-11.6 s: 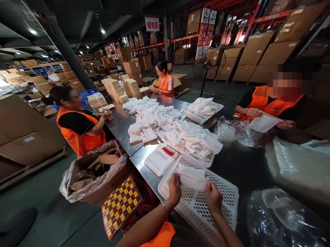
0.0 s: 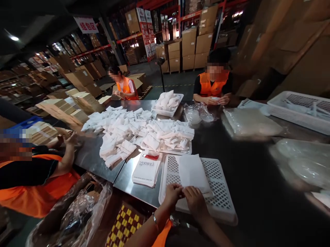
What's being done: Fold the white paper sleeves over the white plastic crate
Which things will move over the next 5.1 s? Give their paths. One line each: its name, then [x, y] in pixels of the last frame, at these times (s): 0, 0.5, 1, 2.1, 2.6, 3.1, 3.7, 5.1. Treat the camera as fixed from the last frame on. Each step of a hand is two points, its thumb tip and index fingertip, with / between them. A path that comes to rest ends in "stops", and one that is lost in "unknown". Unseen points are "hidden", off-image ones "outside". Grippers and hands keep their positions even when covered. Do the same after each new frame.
white paper sleeve: [192, 174] [193, 175] [193, 176] [191, 176] [191, 179] [191, 180] [191, 181] [193, 174]
left hand: [186, 187]/[181, 189] [187, 189]/[184, 193] [186, 191]/[181, 193] [180, 188]/[179, 190] [176, 192]/[178, 189] [175, 191]/[179, 191] [169, 184]/[178, 179] [183, 185]/[185, 182]
right hand: [186, 191]/[182, 194] [202, 197]/[199, 200] [185, 195]/[183, 195] [182, 194]/[180, 197] unknown

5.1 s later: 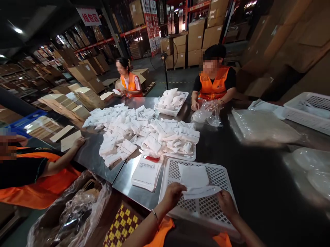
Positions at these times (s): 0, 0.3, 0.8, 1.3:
left hand: [185, 194]/[187, 190] [180, 177]/[182, 186] [179, 176]/[180, 184] [178, 178]/[180, 183]
right hand: [213, 188]/[212, 193] [213, 184]/[210, 188] [211, 180]/[208, 184] [208, 179]/[208, 186]

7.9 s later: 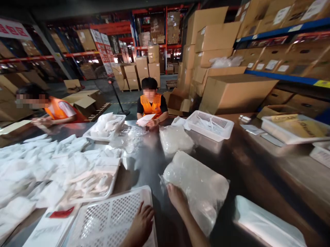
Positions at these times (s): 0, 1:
left hand: [148, 220]/[156, 212] [166, 191]/[166, 190]

